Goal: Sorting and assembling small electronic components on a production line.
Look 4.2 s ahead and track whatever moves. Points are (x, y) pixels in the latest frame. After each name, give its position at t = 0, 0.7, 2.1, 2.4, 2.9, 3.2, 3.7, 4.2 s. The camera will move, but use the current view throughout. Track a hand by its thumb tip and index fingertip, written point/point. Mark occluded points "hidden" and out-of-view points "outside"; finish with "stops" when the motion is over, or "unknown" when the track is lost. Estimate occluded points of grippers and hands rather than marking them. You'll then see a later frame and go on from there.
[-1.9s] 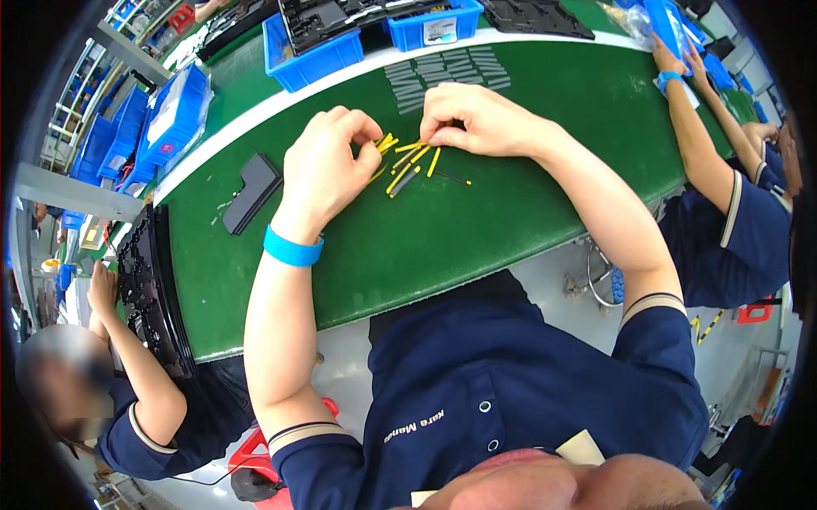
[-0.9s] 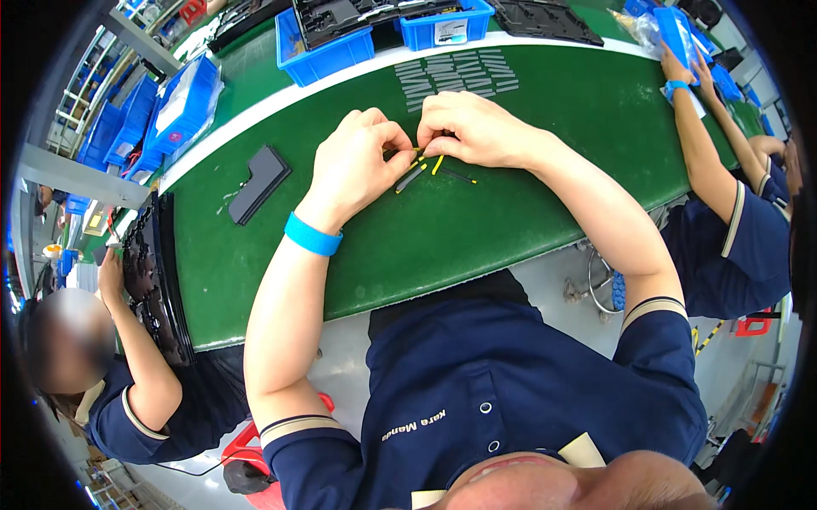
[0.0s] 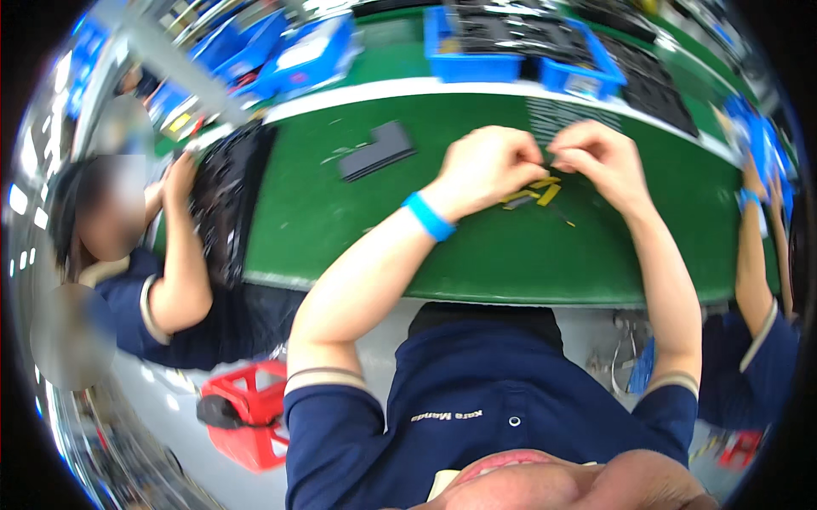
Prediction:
gray adhesive strip: (549, 166) (549, 163) (541, 153) (542, 155) (567, 112) (538, 142) stops
yellow backing strip: hidden hidden hidden hidden (518, 147) (505, 158) hidden hidden
left hand: (535, 173)/(527, 166) (544, 163)/(536, 157) (528, 155)/(528, 147) (528, 156)/(529, 153) (499, 147)/(495, 146) (486, 144)/(484, 144) (491, 141)/(489, 142) (508, 161)/(506, 158)
right hand: (562, 151)/(559, 148) (554, 168)/(552, 154) (549, 157)/(547, 152) (549, 161)/(547, 158) (575, 126)/(571, 119) (549, 143)/(546, 138) (547, 144)/(546, 139) (542, 177)/(548, 172)

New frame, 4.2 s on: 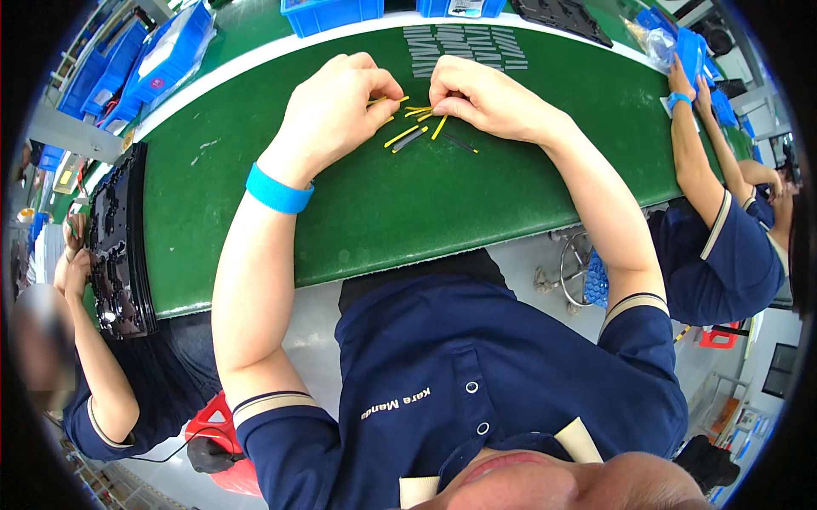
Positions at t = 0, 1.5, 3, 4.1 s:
gray adhesive strip: (420, 108) (427, 75) hidden hidden
gray adhesive strip: hidden (432, 112) (436, 89) (463, 33)
left hand: (391, 99)/(388, 97) (375, 94)/(366, 98) (420, 106)/(412, 103) (386, 86)/(382, 85)
right hand: (436, 107)/(442, 100) (439, 71)/(436, 65) (436, 91)/(430, 86) (468, 46)/(464, 42)

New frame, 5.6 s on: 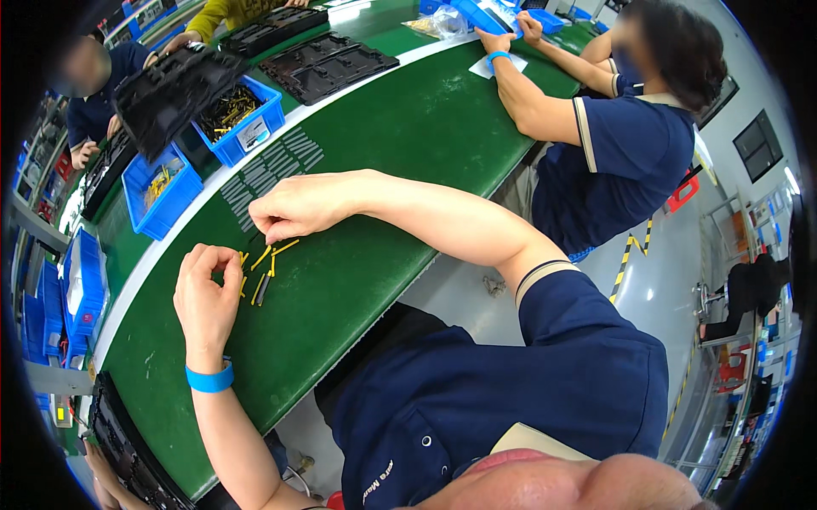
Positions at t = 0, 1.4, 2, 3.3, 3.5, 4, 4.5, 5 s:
gray adhesive strip with yellow tip: (267, 241) (251, 239) (253, 251) (291, 163) (294, 178) hidden hidden hidden
right hand: (275, 247)/(277, 234) (259, 231)/(251, 232) (268, 248)/(260, 242) (298, 159)/(294, 153) (304, 173)/(301, 167) (283, 211)/(281, 204) (272, 253)/(272, 241) (258, 258)/(256, 251)

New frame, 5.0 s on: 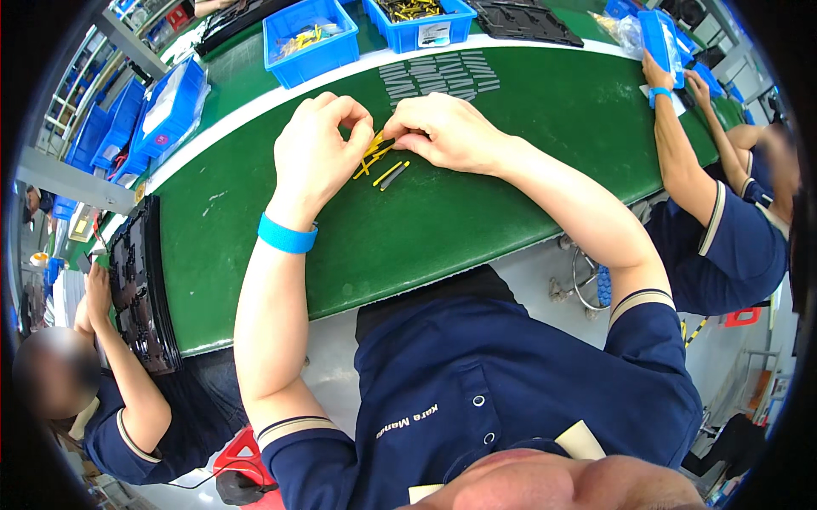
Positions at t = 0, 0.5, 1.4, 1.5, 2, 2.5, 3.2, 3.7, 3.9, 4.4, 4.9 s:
gray adhesive strip: (394, 176) (402, 162) (393, 129) (397, 132) (398, 134) (405, 112) (497, 82) (472, 88) (460, 102) stops
left hand: (364, 122)/(358, 126) (370, 128)/(363, 130) (390, 144)/(382, 141) (383, 145)/(377, 140) (381, 137)/(378, 132) (363, 139)/(360, 139) (373, 132)/(354, 141) stops
right hand: (396, 146)/(396, 139) (407, 151)/(410, 142) (410, 120)/(400, 121) (403, 122)/(392, 121) (405, 138)/(404, 129) (413, 116)/(412, 109) (503, 81)/(502, 77) (479, 92)/(480, 85) (467, 104)/(469, 96) (465, 102)/(473, 95) (474, 90)/(476, 86)

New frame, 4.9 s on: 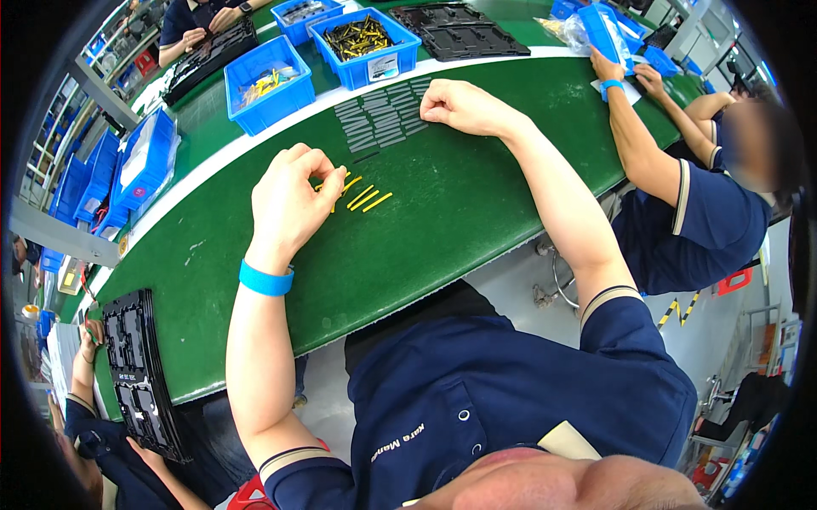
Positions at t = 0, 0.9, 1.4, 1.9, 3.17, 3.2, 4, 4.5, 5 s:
gray adhesive strip: (360, 195) (350, 183) (361, 175) (360, 166) (384, 147) (383, 147) hidden hidden hidden
left hand: (338, 171)/(321, 183) (346, 172)/(333, 180) (357, 180)/(351, 177) (352, 177)/(348, 173) (321, 170)/(310, 180) (321, 171)/(310, 180) (324, 173)/(316, 180) (326, 173)/(318, 179) (298, 141)/(282, 120)
right hand: (427, 115)/(428, 111) (374, 197)/(376, 186) (376, 171)/(369, 163) (378, 155)/(369, 154) (398, 143)/(396, 137) (398, 144)/(396, 137) (365, 148)/(362, 142) (364, 156)/(365, 150) (375, 196)/(382, 181)

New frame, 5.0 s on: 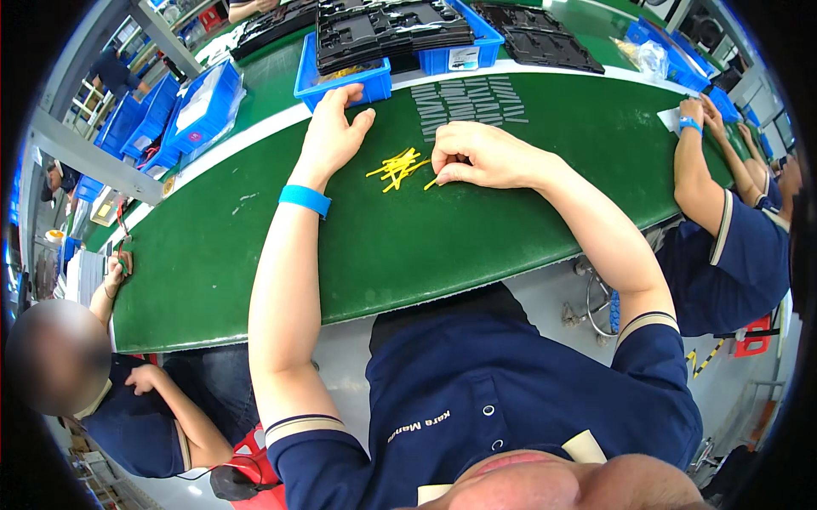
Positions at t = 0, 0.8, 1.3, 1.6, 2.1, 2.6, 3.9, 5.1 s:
gray adhesive strip: (419, 166) (419, 166) (435, 179) (435, 177) (434, 153) (433, 150) (432, 172) (436, 148)
left hand: (369, 113)/(356, 90) (384, 104)/(370, 76) (381, 107)/(371, 80) (405, 156)/(407, 148) (421, 162)/(419, 155) (421, 151)/(421, 147) (405, 150)/(403, 152) (406, 151)/(388, 158)
right hand: (440, 181)/(449, 168) (450, 147)/(455, 142) (444, 172)/(447, 164) (445, 168)/(450, 160) (445, 147)/(440, 144) (444, 150)/(444, 146) (441, 173)/(438, 167) (446, 148)/(449, 142)

